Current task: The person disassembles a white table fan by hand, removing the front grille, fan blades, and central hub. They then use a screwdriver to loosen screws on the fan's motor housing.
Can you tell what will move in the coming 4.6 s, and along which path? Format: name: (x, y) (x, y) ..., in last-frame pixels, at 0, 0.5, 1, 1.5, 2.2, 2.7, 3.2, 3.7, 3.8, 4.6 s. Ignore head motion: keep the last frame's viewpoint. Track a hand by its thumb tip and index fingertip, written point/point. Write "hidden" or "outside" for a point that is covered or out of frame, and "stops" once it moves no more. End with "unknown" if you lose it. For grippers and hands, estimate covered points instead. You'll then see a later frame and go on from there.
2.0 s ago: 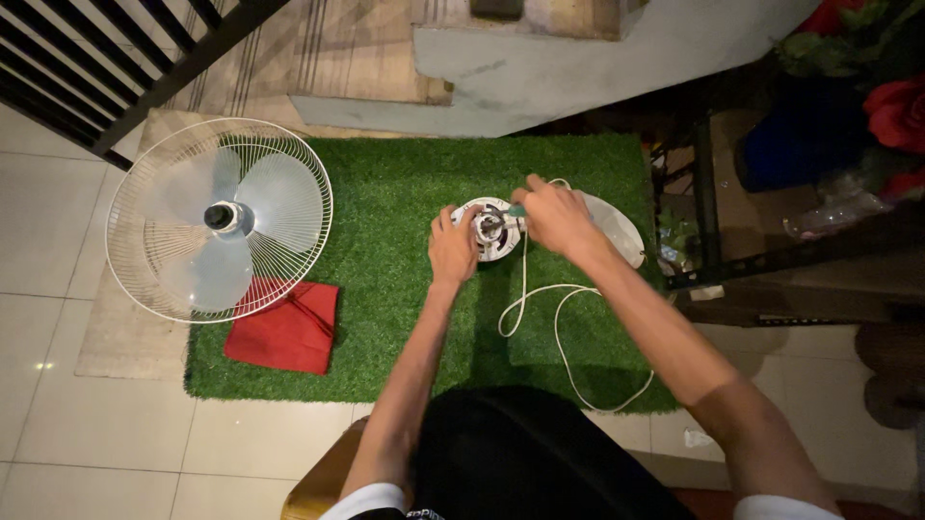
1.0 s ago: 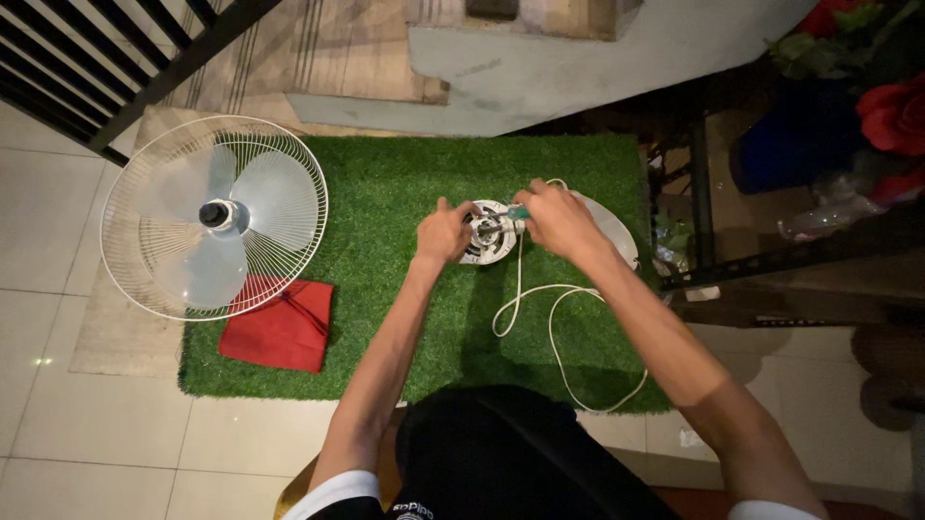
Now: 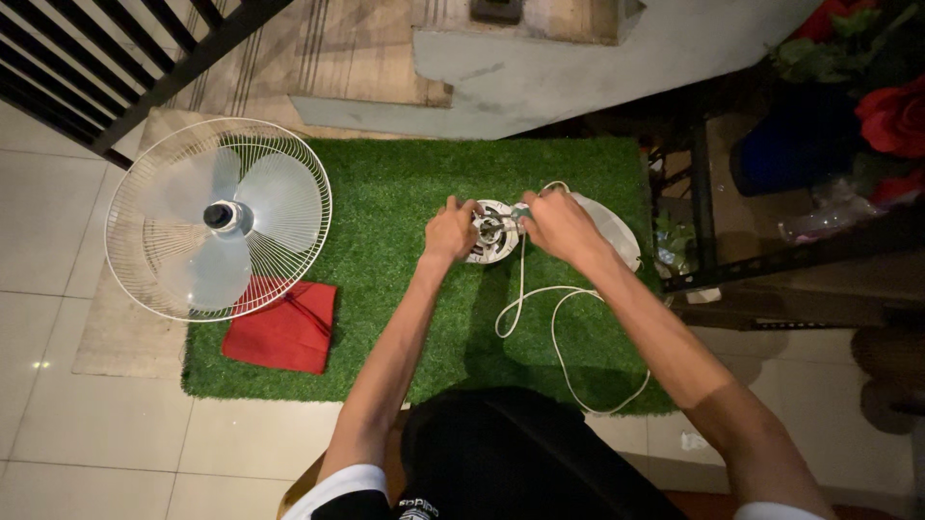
green-handled screwdriver: (517, 214) (520, 216) (519, 215) (524, 215) (526, 219) (520, 218) (519, 221) (526, 241) (533, 250) (511, 298)
white fan body with motor housing and cord: (536, 222) (536, 223) (536, 222) (535, 221) (535, 217) (536, 216) (537, 218) (543, 224) (543, 227) (530, 286)
left hand: (468, 229)/(477, 211) (469, 232)/(478, 212) (471, 233)/(479, 212) (469, 231)/(479, 211) (469, 232)/(479, 213) (468, 234)/(478, 213) (488, 273)/(467, 196) (480, 282)/(474, 213) (480, 291)/(475, 223) (462, 337)/(460, 272)
right hand: (526, 225)/(526, 211) (532, 220)/(538, 218) (537, 223)/(542, 225) (541, 221)/(539, 216) (543, 233)/(540, 210) (536, 232)/(527, 212) (527, 224)/(529, 205) (535, 236)/(541, 224) (536, 248)/(545, 233) (519, 292)/(530, 283)

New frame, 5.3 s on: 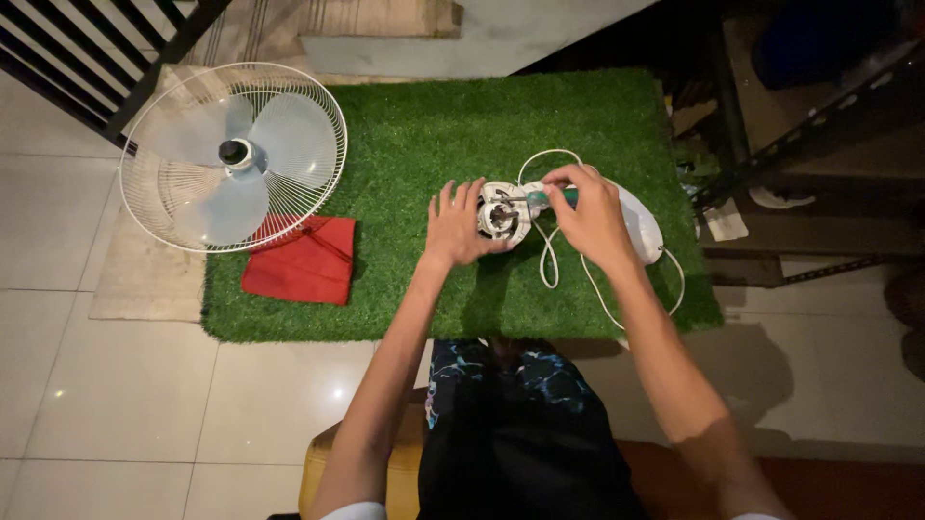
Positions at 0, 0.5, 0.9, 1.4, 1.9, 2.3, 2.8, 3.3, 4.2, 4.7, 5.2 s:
green-handled screwdriver: (535, 198) (537, 196) (541, 201) (537, 195) (539, 198) (536, 193) (558, 185) (565, 199) (537, 185) stops
left hand: (505, 250)/(477, 177) (504, 234)/(486, 188) (502, 232)/(483, 188) (500, 233)/(482, 188) (501, 233)/(482, 188) (500, 233)/(483, 190) (501, 235)/(483, 192) (501, 222)/(486, 194) stops
right hand: (547, 195)/(548, 180) (554, 195)/(555, 174) (561, 197)/(565, 191) (546, 201)/(558, 184) (550, 206)/(557, 188) (550, 199)/(549, 179) (576, 195)/(574, 176) (583, 207)/(595, 186) (554, 187)/(565, 167) stops

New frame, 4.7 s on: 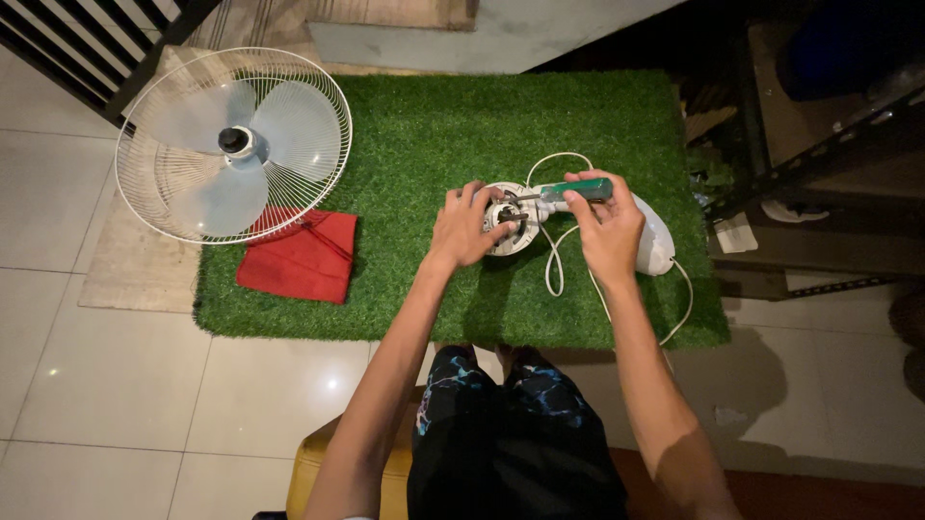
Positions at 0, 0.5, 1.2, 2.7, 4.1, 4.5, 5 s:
green-handled screwdriver: (554, 192) (553, 193) (551, 200) (539, 186) (560, 184) (581, 200) (557, 194)
left hand: (515, 228)/(498, 194) (515, 229)/(498, 195) (517, 228)/(498, 194) (517, 226)/(496, 193) (506, 219)/(496, 193) (490, 199)/(493, 193) (495, 204)/(493, 195)
right hand: (570, 196)/(582, 174) (569, 192)/(583, 173) (567, 191)/(574, 178) (537, 177)/(553, 161) (583, 203)/(580, 176) (599, 223)/(604, 199) (558, 216)/(568, 200)

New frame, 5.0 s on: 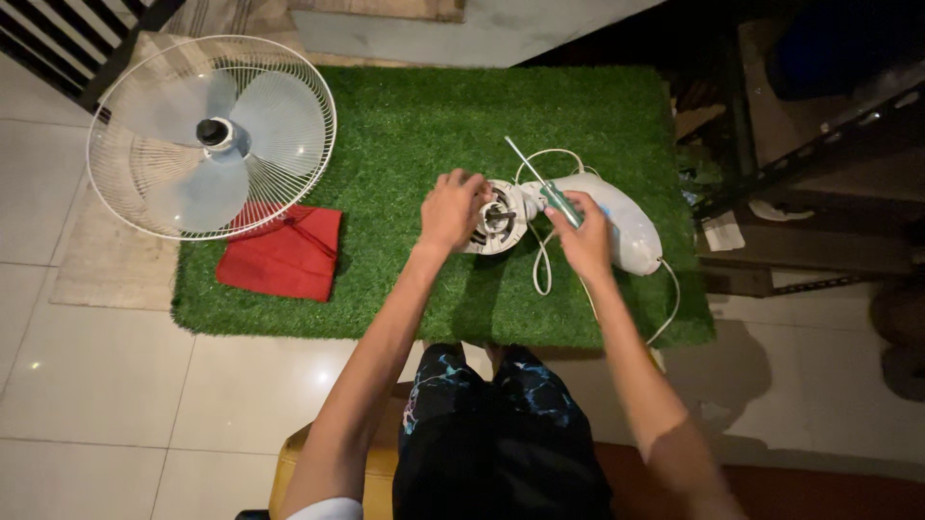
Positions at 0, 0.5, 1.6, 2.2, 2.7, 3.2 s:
green-handled screwdriver: (548, 188) (528, 184) stops
left hand: (486, 198)/(483, 188) (488, 200)/(488, 182) (498, 209)/(498, 204) (496, 194)/(488, 187) (499, 197)/(493, 188) (494, 201)/(498, 196)
right hand: (549, 210)/(559, 194) (530, 205)/(535, 194) stops

